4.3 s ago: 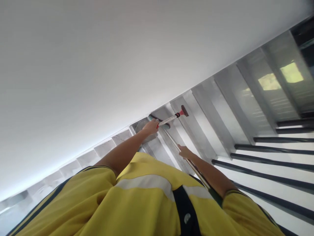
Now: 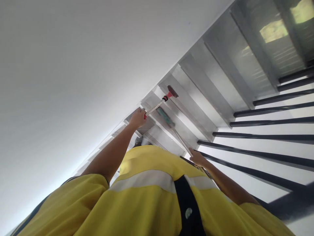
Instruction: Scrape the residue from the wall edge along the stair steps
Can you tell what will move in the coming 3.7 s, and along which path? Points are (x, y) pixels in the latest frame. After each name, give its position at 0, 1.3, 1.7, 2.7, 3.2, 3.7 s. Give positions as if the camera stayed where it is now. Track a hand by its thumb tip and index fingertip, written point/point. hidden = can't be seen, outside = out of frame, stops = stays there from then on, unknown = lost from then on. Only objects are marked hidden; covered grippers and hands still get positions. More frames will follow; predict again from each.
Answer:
green broom with metal handle: (183, 142) (167, 136) (188, 144) (169, 122) (175, 124) (183, 126)
long-handled metal dustpan: (145, 125) (145, 125) (142, 125) (131, 119) (127, 121) (125, 122)
right hand: (191, 158)/(190, 148) (175, 150)/(172, 140) (197, 159)/(192, 151) (175, 130)/(173, 125) unknown

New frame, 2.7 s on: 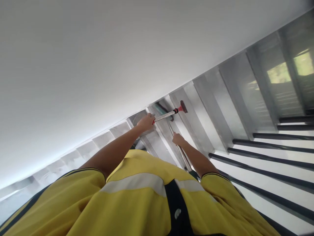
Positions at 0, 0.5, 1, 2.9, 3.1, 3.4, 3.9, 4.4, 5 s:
red-headed scraper: (169, 114) (169, 116) (168, 117) (168, 113) (167, 113) (168, 113) (163, 113) (154, 112) (129, 117)
green broom with metal handle: (173, 132) (179, 136) (186, 140) (180, 139) (170, 132) (180, 136) (173, 138) (166, 145) (162, 148)
long-handled metal dustpan: (140, 121) (136, 121) (134, 122) (130, 124) (129, 124) (128, 124) (127, 125) (141, 129) (132, 142)
left hand: (152, 125)/(154, 121) (152, 126)/(154, 123) (151, 127)/(153, 124) (151, 125)/(153, 121) (150, 125)/(153, 121) (151, 125)/(153, 121) (148, 124)/(150, 120) (137, 123)/(139, 118) (114, 140)/(114, 136)

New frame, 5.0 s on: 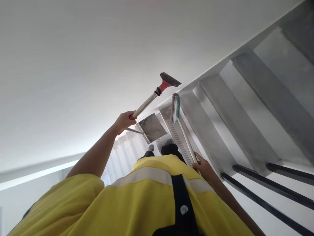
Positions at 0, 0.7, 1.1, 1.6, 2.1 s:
red-headed scraper: (148, 102) (124, 139) (109, 151) (95, 163) (90, 172)
green broom with metal handle: (187, 140) (163, 140) (154, 141) (145, 143) hidden
long-handled metal dustpan: (152, 128) (133, 149) (120, 157) (106, 166) (102, 169)
left hand: (135, 122)/(136, 119) (117, 158)/(119, 154) (105, 171)/(106, 169) (94, 185)/(95, 184) (93, 193)/(93, 192)
right hand: (195, 164)/(195, 152) (167, 150)/(166, 142) unknown

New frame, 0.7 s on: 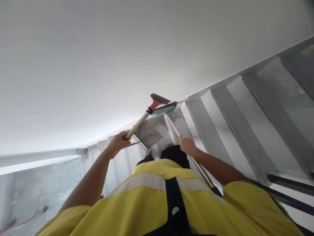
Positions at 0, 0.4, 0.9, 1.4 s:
red-headed scraper: (141, 121) (118, 132) (93, 147) (81, 158)
green broom with metal handle: (178, 132) (166, 134) (153, 135) hidden
long-handled metal dustpan: (149, 134) (129, 142) (107, 153) (99, 156)
left hand: (129, 141)/(131, 138) (110, 156)/(110, 154) (87, 175)/(87, 174) (81, 186)/(81, 186)

